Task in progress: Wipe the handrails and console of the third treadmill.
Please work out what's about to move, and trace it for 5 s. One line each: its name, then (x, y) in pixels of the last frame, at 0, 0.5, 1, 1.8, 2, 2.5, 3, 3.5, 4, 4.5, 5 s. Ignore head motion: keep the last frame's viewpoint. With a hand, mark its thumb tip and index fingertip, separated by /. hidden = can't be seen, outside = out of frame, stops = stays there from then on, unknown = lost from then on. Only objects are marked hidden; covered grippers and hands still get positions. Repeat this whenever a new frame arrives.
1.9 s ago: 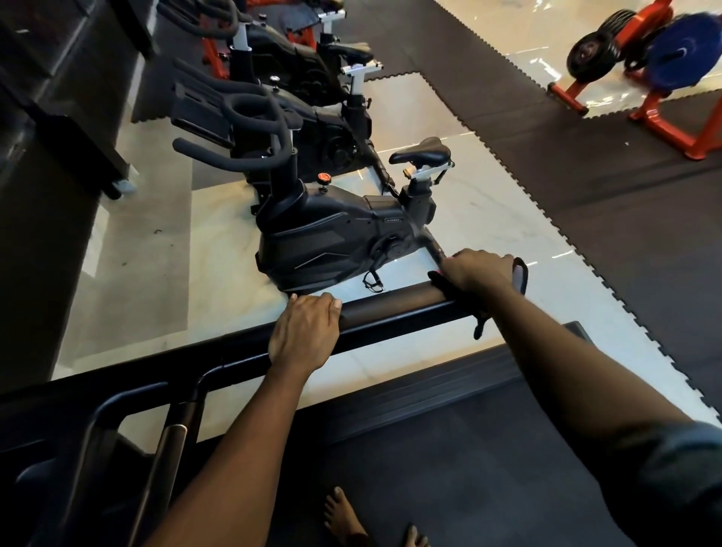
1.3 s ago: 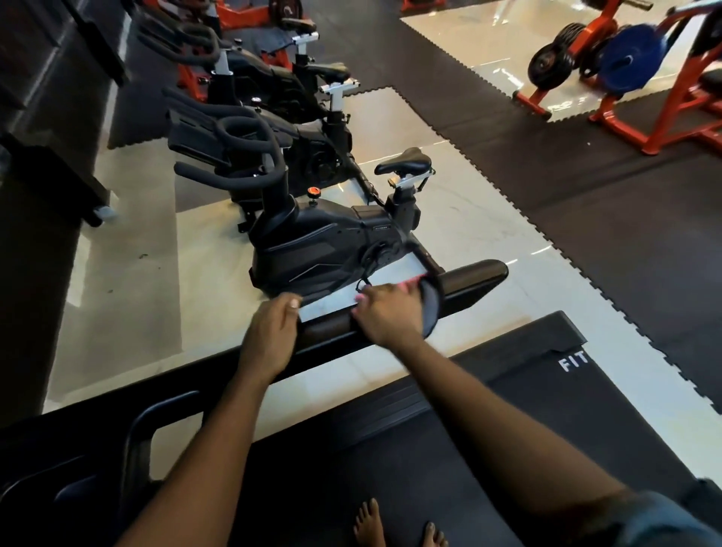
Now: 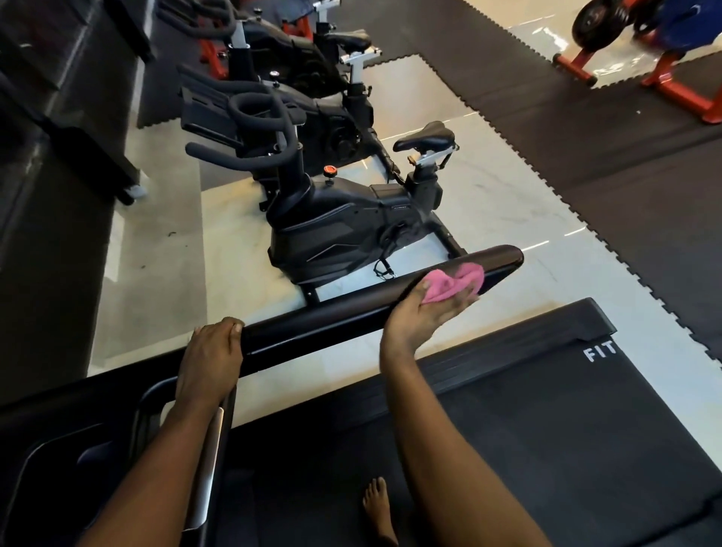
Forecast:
pink and dark gray towel: (453, 283) (478, 290) (457, 296) (290, 342) (324, 326) (282, 362) (257, 375) (265, 384) (365, 345) (282, 385) (200, 418)
left hand: (230, 329)/(239, 333) (230, 328)/(238, 336) (231, 329)/(236, 337) (198, 338)/(203, 338) (196, 336)/(200, 341) (207, 337)/(209, 342) (210, 353)/(215, 346) (213, 352)/(218, 340) (216, 354)/(218, 337) (206, 359)/(213, 341) (145, 393)/(161, 363)
right hand: (426, 280)/(469, 282) (474, 288)/(478, 284) (446, 293)/(463, 295) (268, 360)/(281, 318) (279, 320)/(290, 303) (273, 371)/(291, 341) (247, 376)/(248, 370) (261, 392)/(268, 385) (388, 339)/(394, 325) (299, 367)/(299, 362) (242, 395)/(238, 392)

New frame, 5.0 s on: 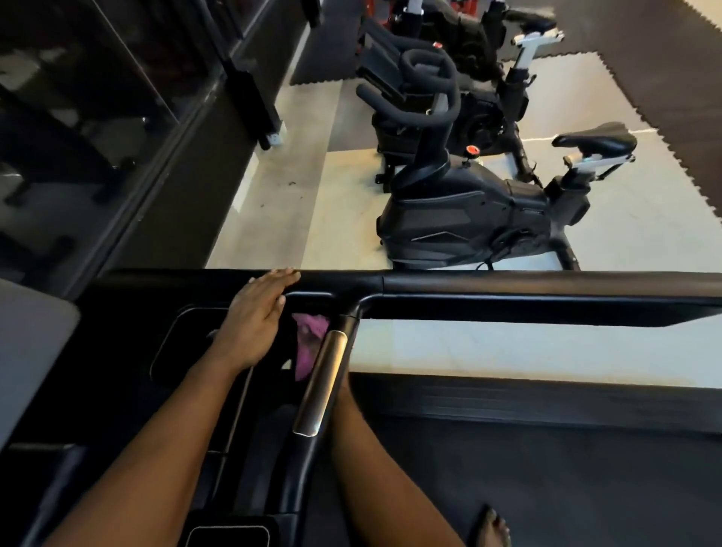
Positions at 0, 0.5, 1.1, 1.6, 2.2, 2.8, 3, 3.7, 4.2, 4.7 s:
pink and dark gray towel: (308, 342) (484, 336) (596, 330) (710, 311) (691, 284) outside outside outside outside outside
left hand: (280, 297)/(295, 276) (315, 272)/(313, 280) (438, 288)/(450, 267) (438, 286)/(450, 265) (514, 266)/(495, 267) (656, 193)/(646, 168) outside outside outside outside
right hand: (349, 336)/(347, 331) (504, 319)/(514, 330) (601, 319)/(596, 327) outside (669, 286)/(651, 257) outside/(719, 145) outside outside/(712, 184) outside outside

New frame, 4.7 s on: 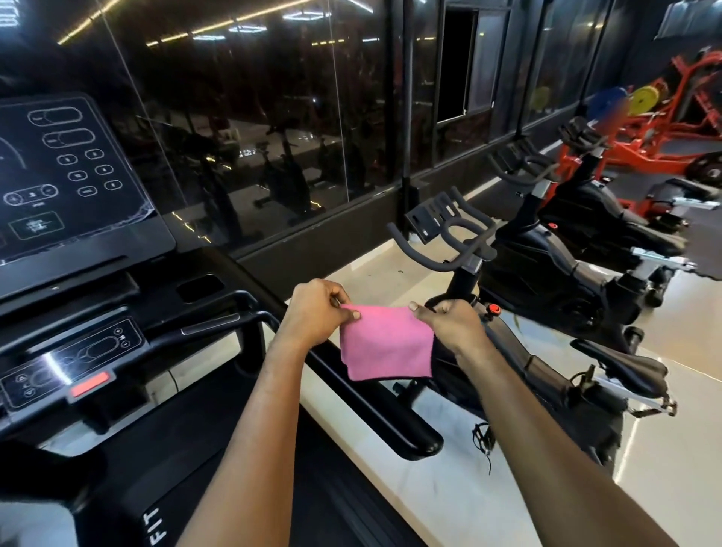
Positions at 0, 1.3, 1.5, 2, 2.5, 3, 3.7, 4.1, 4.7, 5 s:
pink and dark gray towel: (387, 342) (408, 412) (414, 433) (402, 425) (404, 420) (382, 395) (342, 362) (325, 343) (290, 314) (308, 327)
left hand: (356, 317)/(349, 312) (336, 365)/(320, 346) (336, 365)/(321, 347) (337, 366)/(321, 347) (335, 365)/(321, 346) (308, 352)/(295, 334) (280, 333)/(285, 321) (262, 307)/(261, 297) (262, 295)/(250, 283) (258, 294)/(251, 283)
right hand: (408, 305)/(437, 321) (389, 359)/(387, 386) (393, 396)/(391, 390) (382, 393)/(398, 408) (382, 380)/(388, 387) (372, 376)/(382, 391) (331, 352)/(350, 361) (321, 328)/(329, 343) (278, 290)/(286, 310) (300, 304)/(294, 317)

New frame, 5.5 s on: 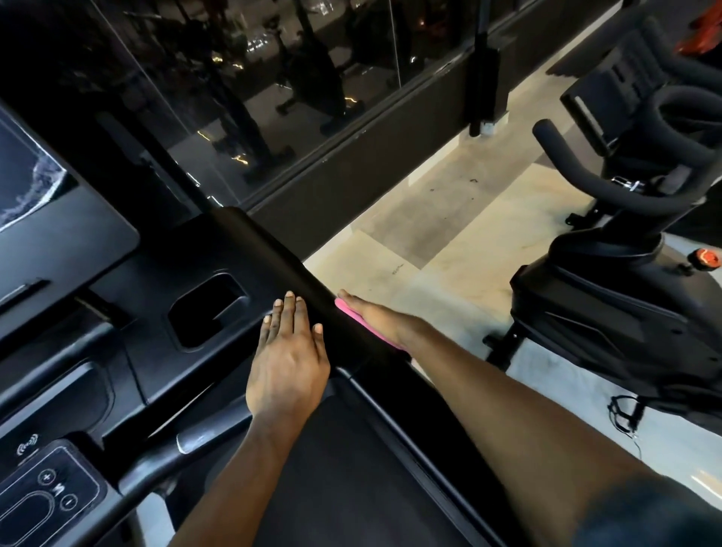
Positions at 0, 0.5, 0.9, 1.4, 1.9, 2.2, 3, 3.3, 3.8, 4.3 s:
pink and dark gray towel: (364, 323) (349, 315) (370, 350) (463, 433) outside (526, 487) outside outside outside outside
left hand: (314, 324)/(295, 296) (311, 325)/(293, 299) (299, 329)/(290, 302) (339, 378)/(312, 339) (345, 382)/(314, 341) (387, 384)/(361, 340) outside/(584, 502) outside/(575, 509) outside/(603, 521) outside/(596, 520)
right hand: (346, 290)/(335, 304) (332, 284)/(331, 286) (331, 326)/(347, 302) (424, 395)/(421, 384) (564, 495)/(537, 486) (498, 447)/(481, 441) outside outside outside outside

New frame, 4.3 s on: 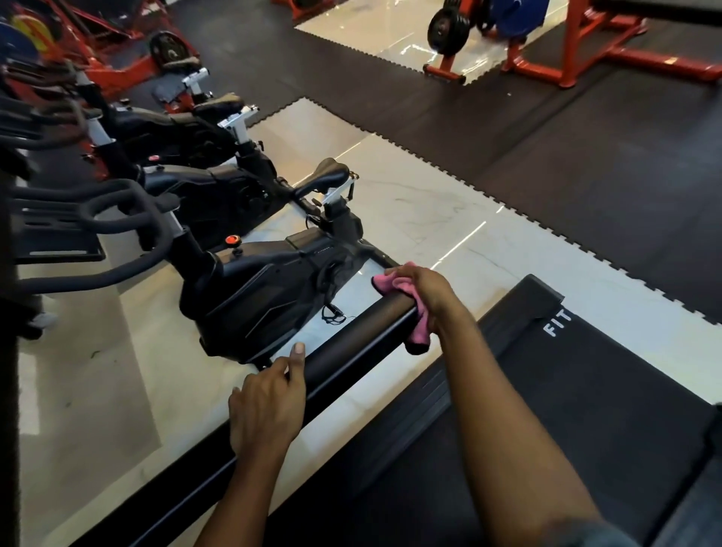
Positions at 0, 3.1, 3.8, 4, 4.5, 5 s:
pink and dark gray towel: (408, 303) hidden outside (231, 536) (197, 473) (333, 349)
left hand: (296, 349)/(291, 361) (98, 535)/(85, 506) (89, 538)/(82, 516) (91, 541)/(88, 520) (97, 540)/(97, 526) (95, 536)/(96, 521)

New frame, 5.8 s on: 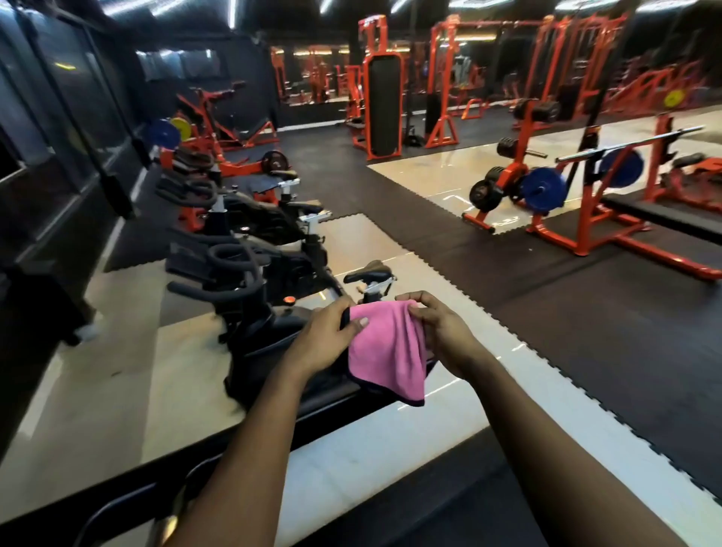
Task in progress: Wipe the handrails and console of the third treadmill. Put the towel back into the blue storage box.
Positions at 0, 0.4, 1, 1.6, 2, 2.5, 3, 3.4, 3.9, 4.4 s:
pink and dark gray towel: (387, 348) (520, 313) outside outside outside outside outside outside outside hidden
left hand: (364, 319)/(356, 318) (510, 273)/(491, 278) (721, 272)/(706, 273) outside outside outside outside outside unknown
right hand: (406, 304)/(397, 305) (553, 304)/(557, 307) outside outside outside outside outside outside unknown

